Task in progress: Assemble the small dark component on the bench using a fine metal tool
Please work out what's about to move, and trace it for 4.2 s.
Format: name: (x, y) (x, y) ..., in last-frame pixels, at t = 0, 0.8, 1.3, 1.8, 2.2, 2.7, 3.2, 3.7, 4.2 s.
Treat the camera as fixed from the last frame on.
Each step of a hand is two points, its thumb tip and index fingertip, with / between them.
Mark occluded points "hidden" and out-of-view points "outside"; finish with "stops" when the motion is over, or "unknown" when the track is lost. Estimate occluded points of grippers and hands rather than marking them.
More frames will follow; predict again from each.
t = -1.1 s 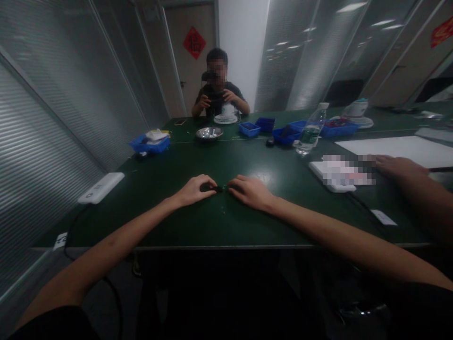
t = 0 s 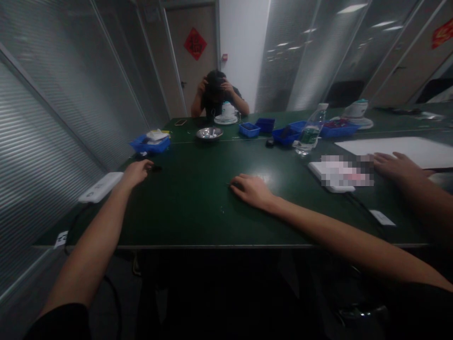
left hand: (146, 172)/(154, 165) (148, 164)/(148, 163) (153, 164)/(153, 164) unknown

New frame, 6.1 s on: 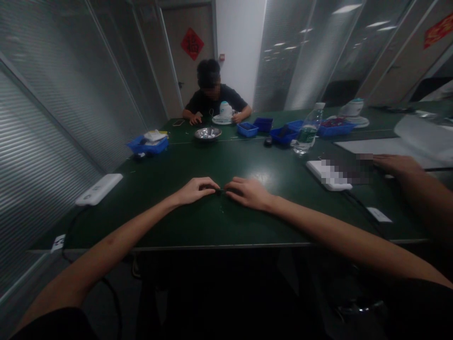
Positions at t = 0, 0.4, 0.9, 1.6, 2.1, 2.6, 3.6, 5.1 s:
small dark component: (218, 192) (220, 191) (219, 190) (151, 169) (151, 168) (151, 168) (153, 168) (216, 188)
left hand: (215, 191)/(220, 190) (217, 194)/(223, 184) (216, 192)/(221, 187) (152, 170)/(151, 168) (145, 173)/(145, 173) (148, 166)/(146, 163) (155, 167)/(153, 165) (213, 189)/(219, 185)

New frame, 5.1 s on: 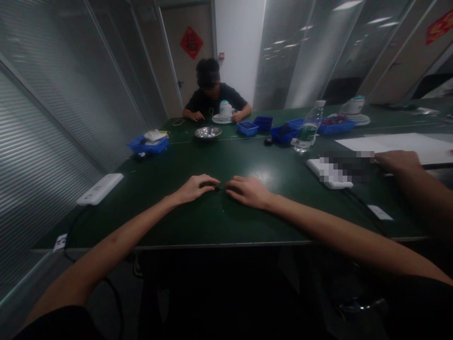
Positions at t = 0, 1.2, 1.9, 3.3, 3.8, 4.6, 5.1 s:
small dark component: (217, 187) (219, 190) (218, 191) (219, 192) (214, 192) (152, 169) (154, 168)
left hand: (214, 188)/(220, 184) (216, 193)/(223, 180) (215, 193)/(224, 177) (217, 196)/(225, 180) (213, 196)/(220, 187) (154, 171)/(148, 170) (148, 174)/(145, 171)

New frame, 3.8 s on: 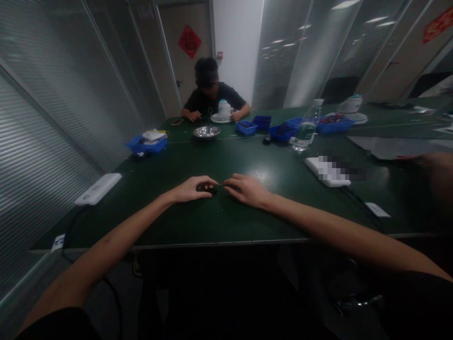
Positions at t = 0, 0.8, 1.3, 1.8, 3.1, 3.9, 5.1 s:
small dark component: (213, 191) (151, 169) (152, 168) (152, 168) (179, 169) (216, 189) (207, 182)
left hand: (212, 196)/(218, 186) (153, 171)/(147, 170) (147, 174)/(144, 171) (149, 166)/(148, 164) (178, 171)/(179, 168) (213, 189)/(218, 188) (203, 184)/(208, 179)

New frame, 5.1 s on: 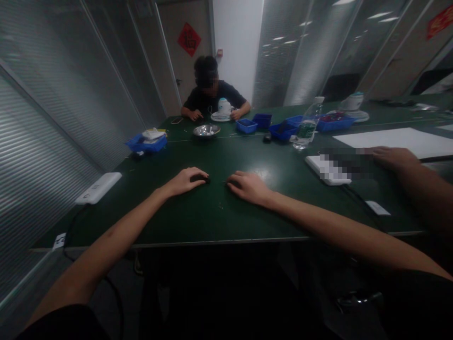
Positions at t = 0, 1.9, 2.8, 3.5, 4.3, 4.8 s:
small dark component: (207, 180) (151, 168) stops

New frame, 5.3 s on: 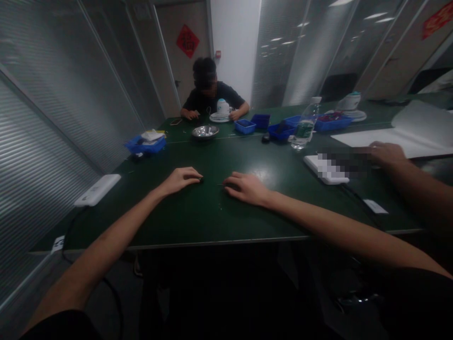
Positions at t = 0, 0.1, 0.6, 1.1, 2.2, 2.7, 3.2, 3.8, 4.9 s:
small dark component: (201, 179) (209, 185) (215, 190) (216, 190) (195, 176) (150, 169) (151, 168) (152, 168) (157, 170)
left hand: (199, 181)/(203, 178) (206, 185)/(211, 183) (212, 190)/(218, 188) (214, 191)/(219, 189) (192, 178)/(197, 175) (148, 174)/(147, 170) (143, 168)/(140, 167) (153, 167)/(151, 166) (159, 170)/(157, 168)

